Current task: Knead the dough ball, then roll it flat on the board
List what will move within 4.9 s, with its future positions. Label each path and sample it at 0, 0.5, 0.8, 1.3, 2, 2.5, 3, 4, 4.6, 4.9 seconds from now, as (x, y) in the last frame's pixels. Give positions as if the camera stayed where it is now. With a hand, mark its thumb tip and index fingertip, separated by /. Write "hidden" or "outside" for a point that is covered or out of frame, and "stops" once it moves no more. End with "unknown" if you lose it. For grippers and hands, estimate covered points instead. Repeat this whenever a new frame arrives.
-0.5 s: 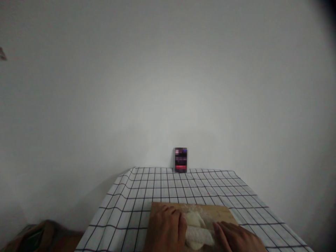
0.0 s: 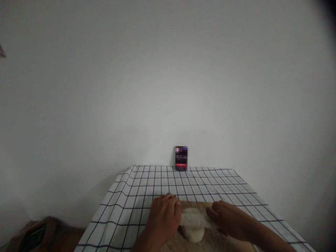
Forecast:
pale dough piece: (193, 227) (194, 225) (193, 226) (194, 226) (194, 225) (196, 222) (198, 249) (199, 239) stops
floured rolling pin: (192, 219) (196, 231) (195, 223) (197, 233) (196, 229) (198, 243) (199, 239) (204, 249) (202, 244) (205, 251)
left hand: (175, 203)/(179, 209) (179, 211)/(185, 214) (179, 204)/(182, 212) (183, 210)/(184, 218) (182, 210)/(184, 218) (194, 221)/(193, 211) (194, 216)/(196, 215) (187, 227)/(191, 223) (187, 223)/(190, 227) (190, 229)/(193, 222)
right hand: (215, 216)/(212, 221) (217, 232)/(213, 234) (213, 219)/(215, 225) (215, 222)/(219, 245) (212, 220)/(217, 230) (214, 230)/outside (218, 220)/(233, 248) (218, 231)/outside (218, 226)/(227, 250) (220, 232)/outside

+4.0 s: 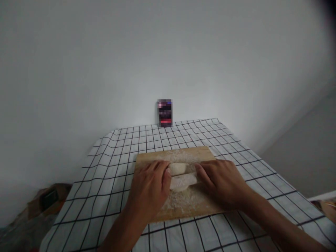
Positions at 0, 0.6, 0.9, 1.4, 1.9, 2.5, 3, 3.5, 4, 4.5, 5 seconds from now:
pale dough piece: (177, 176) (179, 176) (179, 175) (179, 175) (176, 177) (177, 176) (177, 175) (180, 184) (180, 176) stops
floured rolling pin: (182, 181) (181, 178) (182, 182) (181, 180) (180, 175) (181, 186) (181, 195) (179, 174) (181, 171) (181, 175) (184, 177)
left hand: (167, 170)/(172, 166) (167, 167)/(170, 169) (169, 171)/(173, 165) (169, 167)/(171, 166) (167, 160)/(165, 172) (166, 174)/(171, 166) (172, 167)/(178, 162) (168, 161)/(173, 162) (168, 158)/(169, 156) (168, 163)/(171, 160) (170, 167)/(172, 164)
right hand: (195, 166)/(203, 181) (195, 163)/(201, 176) (196, 167)/(200, 179) (198, 166)/(202, 179) (196, 169)/(195, 168) (198, 172)/(200, 183) (198, 175)/(202, 192) (188, 154)/(200, 169) (195, 157)/(199, 170) (196, 163)/(200, 175) (198, 166)/(199, 177)

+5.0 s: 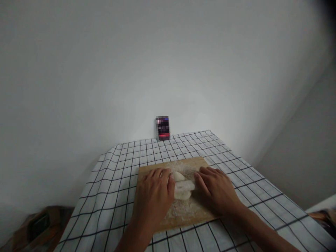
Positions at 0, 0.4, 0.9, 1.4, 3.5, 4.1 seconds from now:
floured rolling pin: (183, 186) (183, 185) (184, 190) (184, 185) (183, 189) (185, 211)
left hand: (170, 177)/(172, 174) (170, 174)/(172, 168) (173, 181)/(172, 174) (172, 174)/(171, 167) (170, 182)/(170, 175) (178, 181)/(179, 171)
right hand: (195, 175)/(197, 186) (195, 176)/(189, 174) (198, 181)/(192, 179) (196, 174)/(190, 173) (194, 177)/(189, 179) (194, 190)/(202, 205)

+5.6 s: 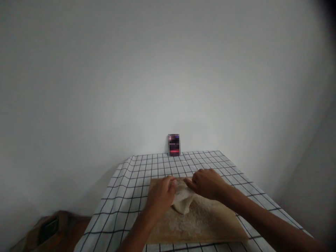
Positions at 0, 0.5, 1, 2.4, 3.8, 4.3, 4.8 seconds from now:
pale dough piece: (183, 201) (184, 201) (184, 200) (182, 201) (192, 199) (185, 194) (186, 199)
floured rolling pin: (183, 193) (182, 193) (185, 197) (182, 196) hidden (192, 202) (187, 190)
left hand: (174, 180)/(177, 181) (168, 173)/(168, 178) (172, 178)/(172, 183) unknown
right hand: (186, 177)/(198, 188) (187, 175)/(196, 187) (194, 186)/(197, 194) (189, 181)/(191, 185) unknown

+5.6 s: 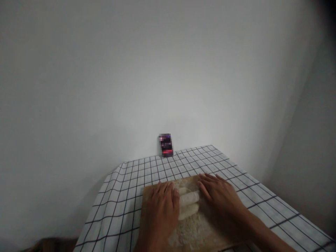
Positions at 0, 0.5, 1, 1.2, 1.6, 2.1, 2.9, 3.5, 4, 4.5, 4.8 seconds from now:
floured rolling pin: (188, 199) (190, 204) (189, 203) (190, 205) (193, 206) (194, 206) (190, 200) (188, 192) stops
left hand: (175, 192)/(176, 185) (176, 200)/(175, 183) (178, 194)/(178, 181) (178, 196)/(179, 184) (178, 198)/(179, 184) (178, 195)/(178, 182) (174, 188)/(176, 180) (173, 180)/(174, 177) (174, 184)/(174, 178) (174, 184)/(174, 180) (174, 183)/(174, 181)
right hand: (200, 184)/(197, 188) (204, 192)/(200, 191) (203, 193)/(200, 189) (202, 194)/(200, 192) (205, 195)/(199, 191) (205, 194)/(199, 193) (203, 187)/(199, 191) (194, 175)/(195, 181) (199, 181)/(197, 185) (197, 179)/(195, 183) (197, 177)/(194, 180)

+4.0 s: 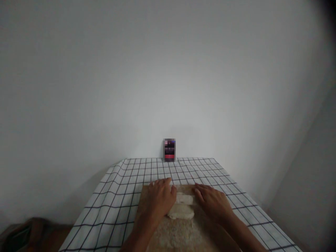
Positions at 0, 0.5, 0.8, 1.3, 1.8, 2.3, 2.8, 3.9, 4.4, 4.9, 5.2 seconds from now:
floured rolling pin: (184, 200) (184, 199) (184, 197) (189, 213) (186, 196) (192, 219) (187, 195) (188, 196) (194, 218) (184, 189) (188, 195)
left hand: (172, 187)/(172, 181) (172, 187)/(172, 184) (172, 186)/(172, 184) (178, 207)/(178, 191) (174, 184)/(173, 180) (181, 213)/(182, 194) (176, 182)/(174, 177) (175, 189)/(175, 181) (184, 217)/(184, 198) (177, 183)/(174, 177) (178, 183)/(174, 177)
right hand: (197, 189)/(193, 193) (195, 187)/(192, 191) (195, 185)/(191, 188) (201, 207)/(195, 202) (193, 182)/(190, 183) (205, 217)/(197, 207) (194, 179)/(193, 183) (199, 184)/(197, 192) (207, 210)/(200, 206) (192, 182)/(193, 176) (198, 188)/(195, 187)

